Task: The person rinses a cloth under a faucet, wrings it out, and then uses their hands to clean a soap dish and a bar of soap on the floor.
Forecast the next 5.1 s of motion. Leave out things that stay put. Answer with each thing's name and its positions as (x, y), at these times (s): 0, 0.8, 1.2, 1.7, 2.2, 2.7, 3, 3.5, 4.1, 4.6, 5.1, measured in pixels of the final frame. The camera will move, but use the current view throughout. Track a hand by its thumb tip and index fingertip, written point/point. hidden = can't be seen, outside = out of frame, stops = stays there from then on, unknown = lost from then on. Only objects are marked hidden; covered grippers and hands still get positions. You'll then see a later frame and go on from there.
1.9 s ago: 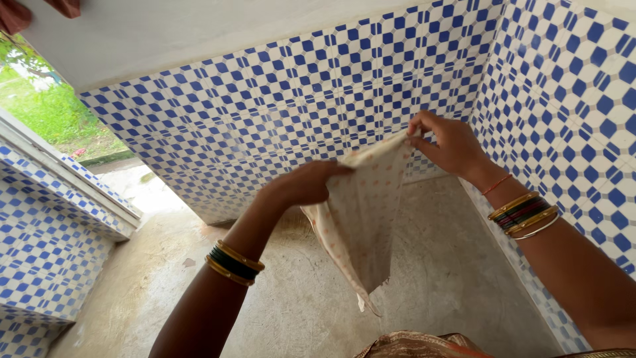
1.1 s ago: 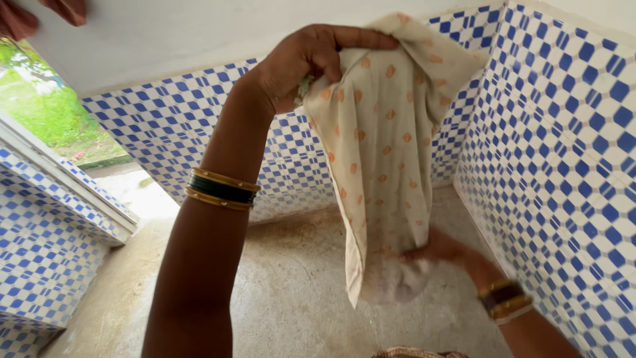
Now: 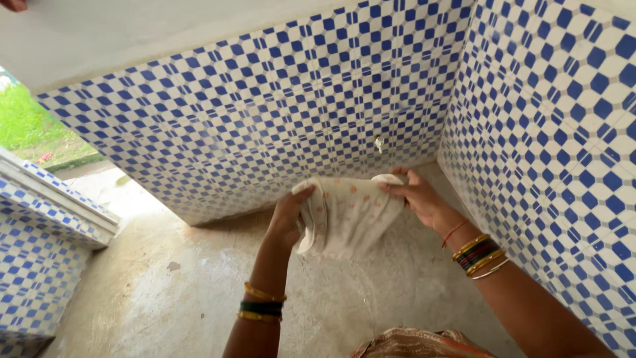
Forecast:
cream cloth with orange dots: (348, 214) (392, 265) (392, 266) (388, 218) (416, 218) (408, 218) (401, 217) (384, 220) (385, 210) (403, 231) (384, 210)
left hand: (309, 188)/(315, 187) (361, 241)/(353, 230) (363, 258)/(401, 237) (340, 203)/(361, 200) (368, 200)/(363, 169) (371, 204)/(398, 176) (363, 204)/(392, 172) (377, 203)/(374, 159) (377, 185)/(358, 161) (403, 192)/(404, 142) (388, 154)/(388, 149)
right hand: (383, 184)/(389, 171) (414, 221)/(415, 212) (417, 220)/(418, 214) (420, 179)/(422, 172) (412, 170)/(411, 166) (442, 163)/(440, 159) (432, 172)/(432, 168) (395, 199)/(401, 192) (371, 222)/(391, 188) (411, 183)/(402, 166) (407, 257)/(405, 241)

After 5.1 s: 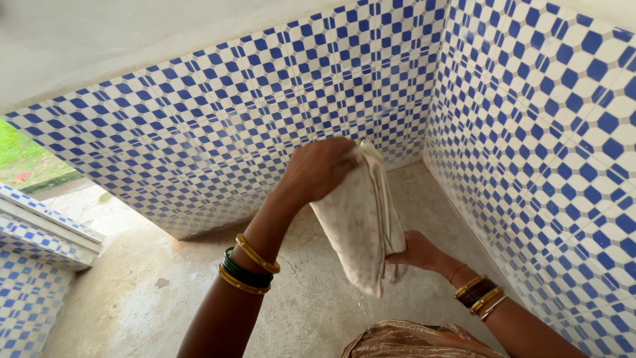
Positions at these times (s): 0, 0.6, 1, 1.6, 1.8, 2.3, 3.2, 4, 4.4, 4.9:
cream cloth with orange dots: (360, 217) (340, 198) (352, 208) (349, 224) (344, 232) (345, 210) (356, 235) (340, 231) (351, 252) (355, 253)
left hand: (361, 163)/(360, 158) (343, 141)/(339, 136) (330, 148)/(332, 145) (353, 170)/(354, 168) (336, 166)/(335, 165) (314, 156)/(317, 154) (358, 164)/(354, 152) (338, 196)/(330, 195) (345, 212)/(338, 203) (351, 220)/(333, 186)
right hand: (385, 262)/(382, 246) (363, 231)/(371, 208) (388, 236)/(387, 227) (356, 234)/(366, 186) (362, 244)/(362, 228) (379, 244)/(379, 227) (353, 188)/(351, 181) (356, 202)/(358, 175) (360, 219)/(357, 186) (348, 230)/(345, 214)

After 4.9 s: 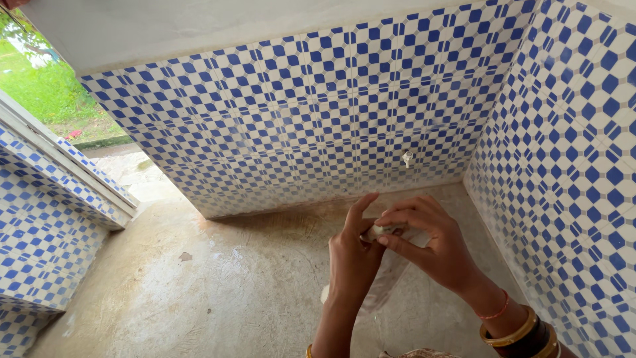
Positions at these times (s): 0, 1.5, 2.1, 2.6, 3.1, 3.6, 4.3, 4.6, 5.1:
cream cloth with orange dots: (386, 266) (359, 215) (384, 258) (394, 271) (399, 249) (409, 206) (440, 215) (392, 258) (389, 247)
left hand: (385, 232)/(373, 194) (337, 209)/(340, 206) (356, 221)/(355, 214) (380, 236)/(373, 221) (372, 223)/(346, 203) (404, 258)/(383, 224) (398, 246)/(397, 243) (388, 181)/(388, 187) (349, 196)/(352, 197)
right hand: (383, 242)/(382, 225) (379, 303)/(361, 273) (400, 255)/(410, 222) (417, 249)/(425, 241) (406, 207)/(403, 196) (439, 153)/(439, 146) (483, 149)/(484, 142) (416, 206)/(414, 168) (426, 170)/(418, 180)

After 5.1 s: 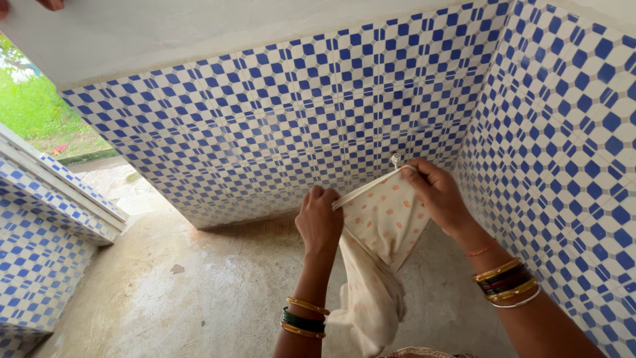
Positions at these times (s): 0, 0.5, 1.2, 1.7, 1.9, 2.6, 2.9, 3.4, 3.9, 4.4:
cream cloth with orange dots: (376, 249) (387, 234) (418, 217) (381, 231) (385, 238) (365, 261) (357, 266) (337, 234) (365, 244) (369, 289)
left hand: (334, 200)/(337, 201) (269, 232)/(276, 230) (205, 244)/(218, 246) (133, 244)/(143, 236) (118, 250)/(127, 243) (295, 197)/(294, 167) (329, 179)/(335, 166) (275, 193)/(283, 182) (221, 231)/(231, 213) (374, 208)/(373, 199)
right hand: (407, 172)/(399, 182) (468, 130)/(469, 130) unknown

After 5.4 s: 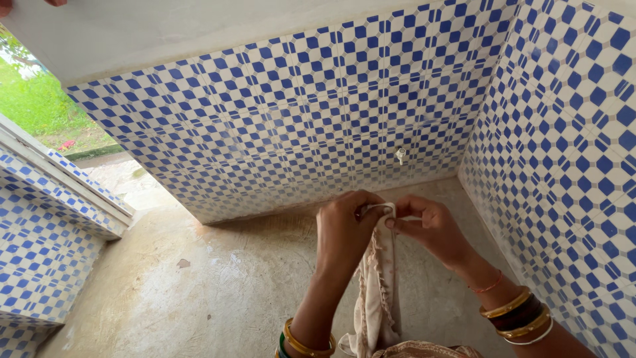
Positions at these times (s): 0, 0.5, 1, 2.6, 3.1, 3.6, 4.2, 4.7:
cream cloth with orange dots: (376, 283) (375, 263) (350, 225) (333, 206) (358, 179) (352, 225) (357, 229) (355, 245)
left hand: (384, 206)/(381, 203) (365, 163)/(369, 163) (247, 82)/(248, 74) (66, 169)/(61, 166) (113, 169)/(109, 165) outside (339, 127)/(342, 115) (335, 148)/(338, 143)
right hand: (391, 222)/(389, 217) (397, 206)/(391, 218) (417, 244)/(397, 226) (574, 103)/(570, 102) unknown

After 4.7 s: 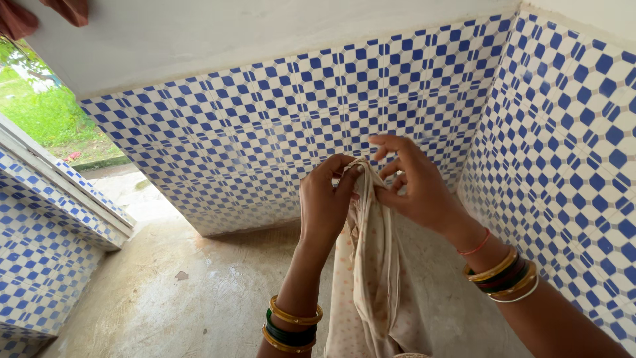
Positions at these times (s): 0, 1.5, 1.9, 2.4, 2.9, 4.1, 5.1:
cream cloth with orange dots: (373, 264) (342, 284) (339, 292) (358, 275) (376, 279) (389, 273) (388, 283)
left hand: (356, 167)/(358, 163) (299, 196)/(302, 188) (237, 237)/(238, 233) (235, 239)/(237, 234) (245, 237)/(251, 235) (412, 228)/(392, 199) (349, 215)/(353, 200)
right hand: (372, 192)/(370, 141) (379, 296)/(378, 293) (428, 260)/(429, 252) (456, 247)/(471, 233) (489, 222)/(500, 220) (408, 204)/(402, 191) (435, 231)/(432, 223)

